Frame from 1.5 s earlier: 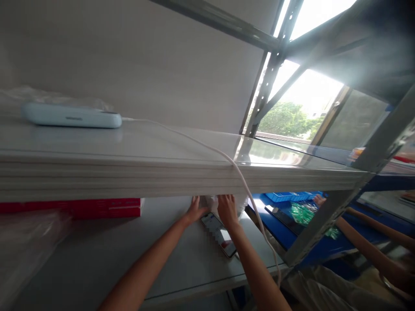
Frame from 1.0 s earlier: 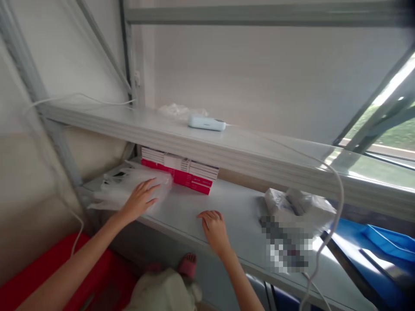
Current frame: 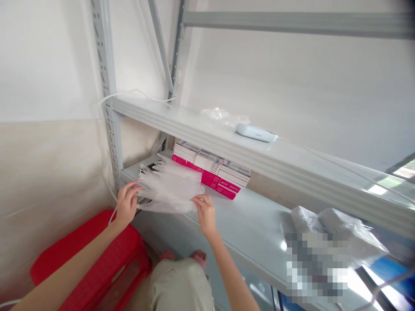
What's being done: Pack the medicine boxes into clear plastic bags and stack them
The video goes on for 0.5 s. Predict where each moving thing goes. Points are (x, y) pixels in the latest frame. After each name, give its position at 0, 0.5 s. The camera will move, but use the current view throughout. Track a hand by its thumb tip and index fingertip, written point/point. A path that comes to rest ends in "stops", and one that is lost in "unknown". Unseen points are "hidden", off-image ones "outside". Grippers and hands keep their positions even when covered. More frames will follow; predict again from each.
clear plastic bag: (171, 191) (237, 229)
left hand: (138, 194)/(145, 189) (198, 222)/(207, 217)
right hand: (196, 201)/(191, 201) (262, 226)/(253, 215)

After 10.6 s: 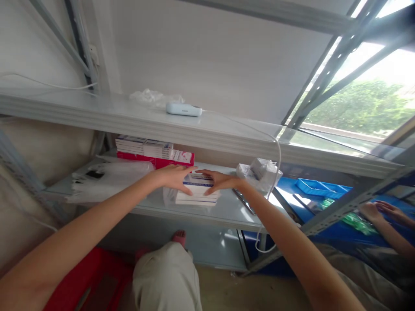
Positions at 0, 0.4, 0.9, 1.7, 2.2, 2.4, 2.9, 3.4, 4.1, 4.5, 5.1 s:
clear plastic bag: (170, 198) (170, 198) (174, 191) (192, 194) (191, 192) (192, 192) (186, 189) (189, 189) (188, 184) (184, 183) (180, 189)
stack of white and blue medicine boxes: (197, 188) (191, 188) (192, 190) (192, 191) (192, 191) (192, 191) (191, 189) (193, 189) (189, 191) stops
left hand: (191, 195)/(196, 169) (186, 195)/(191, 171) (169, 190)/(177, 180) (176, 184)/(175, 185) (173, 188)/(173, 189) (172, 186)/(173, 184) (169, 175)/(169, 179) (166, 183)/(165, 190) (173, 168)/(173, 164) (169, 188)/(168, 184) (170, 192)/(167, 196)
right hand: (205, 197)/(194, 172) (196, 197)/(190, 175) (203, 202)/(202, 177) (212, 179)/(209, 184) (207, 183)/(205, 172) (206, 183)/(206, 170) (194, 195)/(195, 178) (213, 186)/(210, 184) (213, 170)/(211, 166) (190, 178)/(184, 181) (189, 199)/(182, 183)

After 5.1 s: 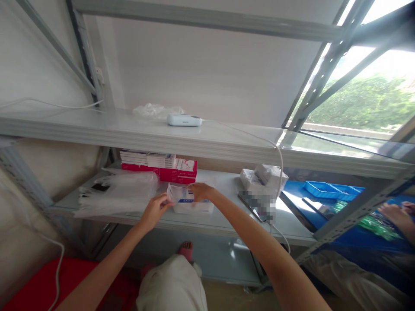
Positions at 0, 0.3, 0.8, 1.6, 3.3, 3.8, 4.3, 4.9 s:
clear plastic bag: (185, 198) (188, 198) (191, 193) (192, 193) (197, 194) (196, 196) (194, 196) (193, 195)
left hand: (174, 201)/(172, 205) (175, 205)/(172, 189) (177, 204)/(179, 205) (184, 181)/(181, 171) (192, 173)/(190, 181) (198, 181)/(200, 183) (200, 184)/(199, 181) (193, 174)/(195, 176)
right hand: (194, 208)/(186, 191) (195, 207)/(188, 189) (195, 203)/(191, 185) (200, 177)/(198, 167) (202, 174)/(202, 182) (197, 181)/(193, 183) (203, 175)/(199, 179) (198, 182)/(197, 177)

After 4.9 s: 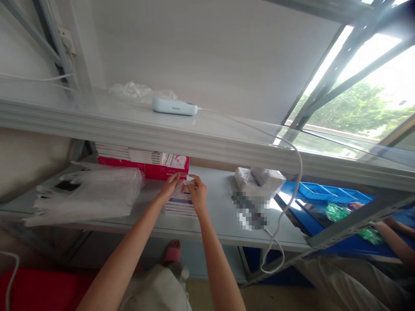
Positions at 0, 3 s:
clear plastic bag: (182, 199) (177, 222)
stack of white and blue medicine boxes: (182, 203) (179, 221)
left hand: (183, 174)/(186, 177) (168, 232)/(161, 222)
right hand: (189, 184)/(188, 178) (199, 229)/(195, 222)

